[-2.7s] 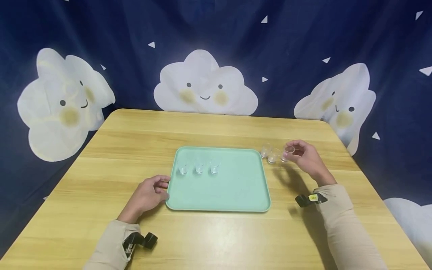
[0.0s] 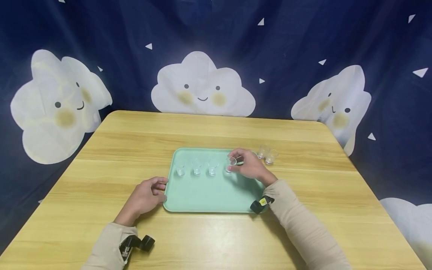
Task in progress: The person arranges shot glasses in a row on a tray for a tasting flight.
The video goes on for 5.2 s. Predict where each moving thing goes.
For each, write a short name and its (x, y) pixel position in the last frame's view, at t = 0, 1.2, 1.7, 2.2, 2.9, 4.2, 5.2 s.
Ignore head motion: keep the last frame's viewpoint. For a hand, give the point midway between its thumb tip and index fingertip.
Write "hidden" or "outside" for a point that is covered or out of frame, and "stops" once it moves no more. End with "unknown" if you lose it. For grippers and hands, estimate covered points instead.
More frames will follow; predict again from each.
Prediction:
clear shot glass: (270, 157) (270, 157) (270, 157) (270, 157) (270, 157) (271, 156) (256, 159)
right hand: (227, 164) (228, 166) (246, 154) (268, 141) (271, 150) (269, 150) (253, 154)

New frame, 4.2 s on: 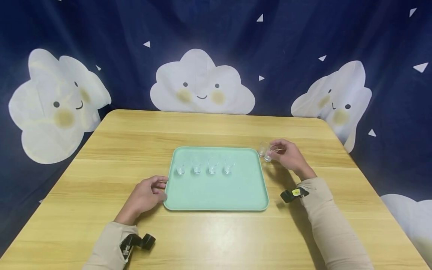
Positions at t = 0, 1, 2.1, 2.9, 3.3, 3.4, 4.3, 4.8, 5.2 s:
clear shot glass: (271, 154) (256, 157) (244, 163) (244, 165) stops
right hand: (268, 148) (253, 152) (241, 161) (240, 163) (240, 164) (241, 164) (267, 139) (268, 141) (263, 147)

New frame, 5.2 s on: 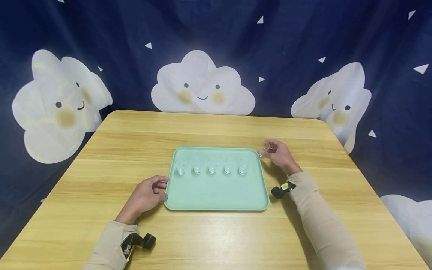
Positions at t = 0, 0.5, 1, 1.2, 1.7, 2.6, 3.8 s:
clear shot glass: (265, 150) (266, 152) (267, 153) (265, 156) (261, 161) (257, 166) (256, 166)
right hand: (263, 147) (264, 147) (266, 149) (265, 151) (260, 157) (256, 163) (256, 164)

